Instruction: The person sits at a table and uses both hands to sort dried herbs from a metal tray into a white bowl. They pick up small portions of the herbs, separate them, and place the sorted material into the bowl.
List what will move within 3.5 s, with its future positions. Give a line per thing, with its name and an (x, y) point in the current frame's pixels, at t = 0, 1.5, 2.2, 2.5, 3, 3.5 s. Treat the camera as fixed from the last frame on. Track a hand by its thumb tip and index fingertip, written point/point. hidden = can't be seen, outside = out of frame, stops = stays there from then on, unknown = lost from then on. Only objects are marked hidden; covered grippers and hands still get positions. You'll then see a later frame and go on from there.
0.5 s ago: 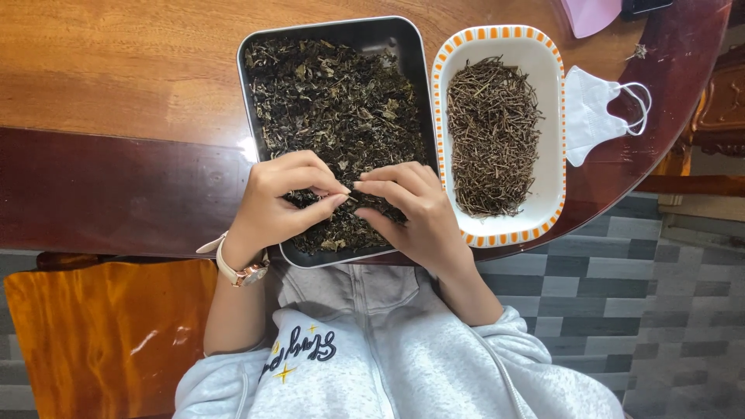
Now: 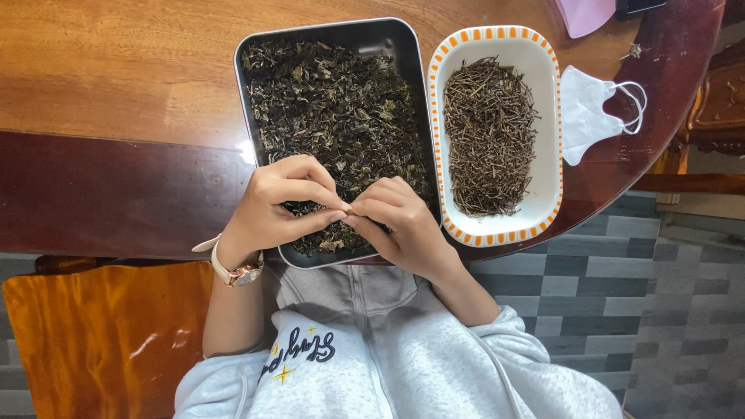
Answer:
small dried herb stem: (348, 212) (344, 191) (400, 182) (497, 172) hidden hidden
left hand: (343, 207)/(340, 211) (339, 188)/(338, 192) (295, 170)/(293, 168) (277, 157)/(274, 143) (352, 202)/(356, 110) (351, 200)/(375, 173)
right hand: (348, 215)/(348, 219) (346, 191)/(347, 197) (407, 187)/(397, 178) (496, 177)/(494, 164) (478, 189)/(487, 165) (475, 193)/(483, 166)

